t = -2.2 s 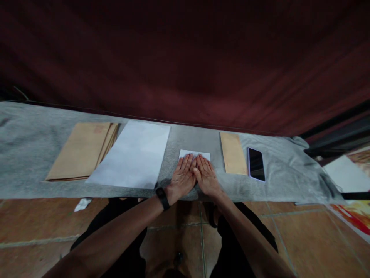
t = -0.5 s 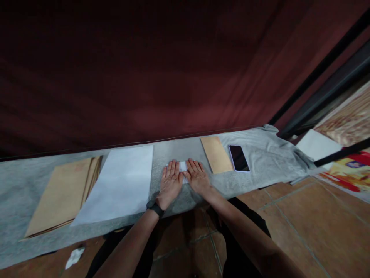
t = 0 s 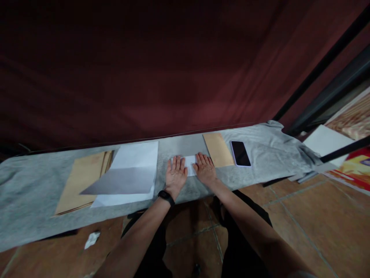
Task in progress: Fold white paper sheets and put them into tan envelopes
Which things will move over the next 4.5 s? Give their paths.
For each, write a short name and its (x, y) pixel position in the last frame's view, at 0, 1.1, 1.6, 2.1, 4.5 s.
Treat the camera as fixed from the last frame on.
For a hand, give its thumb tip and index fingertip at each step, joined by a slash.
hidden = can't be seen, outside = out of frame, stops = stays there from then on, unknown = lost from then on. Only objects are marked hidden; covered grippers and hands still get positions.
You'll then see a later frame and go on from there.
large white paper sheets: (128, 172) (133, 167) (135, 171) (135, 176) (136, 179)
left hand: (185, 168)/(183, 159) (139, 151)/(137, 149) (129, 151)/(119, 150) (129, 164)/(127, 163) (88, 178)/(69, 175)
right hand: (194, 164)/(196, 155) (188, 171)/(187, 162) (188, 171)/(187, 161) (184, 170)/(183, 160) (174, 172)/(172, 161)

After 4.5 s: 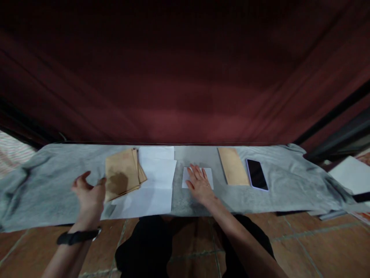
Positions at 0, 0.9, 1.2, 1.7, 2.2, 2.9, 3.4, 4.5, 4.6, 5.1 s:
folded white paper: (198, 178) (200, 177) (197, 176) (198, 177) (198, 178) (199, 177) (198, 177) (199, 170) (198, 173) (194, 181)
left hand: (111, 174)/(97, 168) (195, 183)/(190, 170) (196, 187)/(196, 173) (199, 188)/(200, 176) (199, 189)/(202, 177) (193, 181)/(192, 169) (192, 181)/(191, 169) (197, 173)/(199, 169) (197, 176)/(198, 170) (191, 176)/(195, 169)
right hand: (187, 182)/(187, 171) (208, 181)/(209, 170) (199, 186)/(198, 175) (204, 185)/(205, 173) (204, 183)/(206, 173) (206, 180)/(210, 170) (210, 176)/(209, 172) (198, 190)/(194, 183) (196, 192)/(193, 183) (209, 179)/(207, 168)

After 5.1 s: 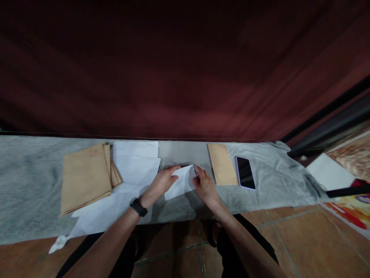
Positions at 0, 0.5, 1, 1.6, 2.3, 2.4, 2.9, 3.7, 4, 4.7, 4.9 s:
folded white paper: (180, 181) (179, 180) (179, 181) (180, 181) (182, 181) (183, 179) (185, 179) (185, 179) (184, 176) (187, 175) (186, 177)
left hand: (176, 177)/(182, 168) (191, 195)/(190, 179) (190, 197)/(191, 182) (183, 194)/(184, 179) (187, 194)/(186, 175) (188, 194)/(188, 175) (189, 193)/(192, 177) (184, 191)/(191, 181) (179, 185)/(186, 180) (175, 166)/(174, 163) (175, 168)/(175, 162)
right hand: (196, 179)/(195, 167) (188, 184)/(187, 173) (191, 183)/(190, 171) (196, 180)/(194, 172) (197, 179)/(195, 181) (198, 178)/(196, 180) (198, 180)/(196, 175) (199, 180)/(199, 171) (197, 179)/(195, 173) (203, 169)/(203, 176) (201, 172)/(199, 172)

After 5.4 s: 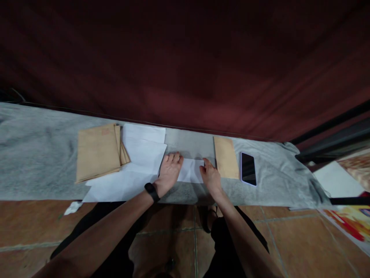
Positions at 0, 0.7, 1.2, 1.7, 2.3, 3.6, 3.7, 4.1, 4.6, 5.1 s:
folded white paper: (189, 171) (188, 167) (189, 168) (189, 170) (188, 170) (198, 165) (197, 166) (191, 169) stops
left hand: (177, 163)/(183, 158) (190, 179)/(196, 166) (187, 175)/(189, 163) (181, 173)/(181, 160) (179, 164)/(181, 158) (188, 163)/(186, 149) (187, 163)/(186, 149) (179, 163)/(188, 151) (190, 174)/(195, 163) (191, 178)/(191, 163)
right hand: (202, 167)/(203, 159) (189, 173)/(190, 161) (191, 175)/(194, 163) (194, 175)/(200, 163) (195, 176)/(201, 163) (207, 165)/(205, 163) (207, 166)/(206, 162) (206, 172)/(205, 162) (194, 174)/(193, 163) (197, 172)/(199, 160)

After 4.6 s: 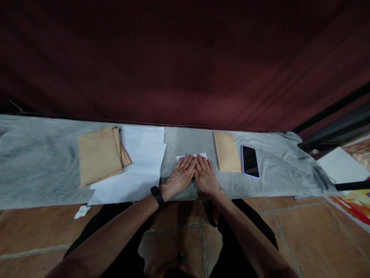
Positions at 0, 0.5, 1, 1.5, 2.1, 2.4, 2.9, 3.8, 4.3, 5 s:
left hand: (192, 171)/(196, 160) (193, 175)/(192, 160) (188, 174)/(183, 159) (184, 173)/(182, 160) (180, 173)/(178, 160) (188, 180)/(190, 167) (187, 179)/(190, 168) (186, 177)/(184, 163) (182, 168)/(185, 158) (183, 155)/(187, 155)
right hand: (195, 170)/(194, 159) (199, 168)/(200, 157) (201, 167)/(204, 156) (188, 171)/(188, 160) (194, 167)/(196, 156) (195, 162)/(194, 154) (194, 166)/(193, 157) (198, 173)/(203, 162) (198, 171)/(204, 161) (202, 166)/(207, 151)

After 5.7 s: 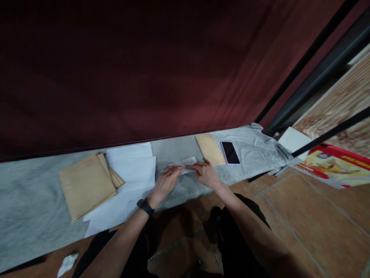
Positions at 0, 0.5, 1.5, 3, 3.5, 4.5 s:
folded white paper: (183, 167) (184, 171) (183, 173) (184, 174) (192, 169) hidden
tan envelope with red stamp mark: hidden hidden hidden hidden (152, 172) (166, 175)
left hand: (179, 174)/(184, 174) (173, 186)/(182, 184) (180, 180)/(176, 169) unknown
right hand: (197, 170)/(189, 168) (184, 177)/(179, 169) (187, 174)/(187, 164) (182, 172)/(182, 163) (175, 176)/(171, 175) (182, 170)/(179, 168)

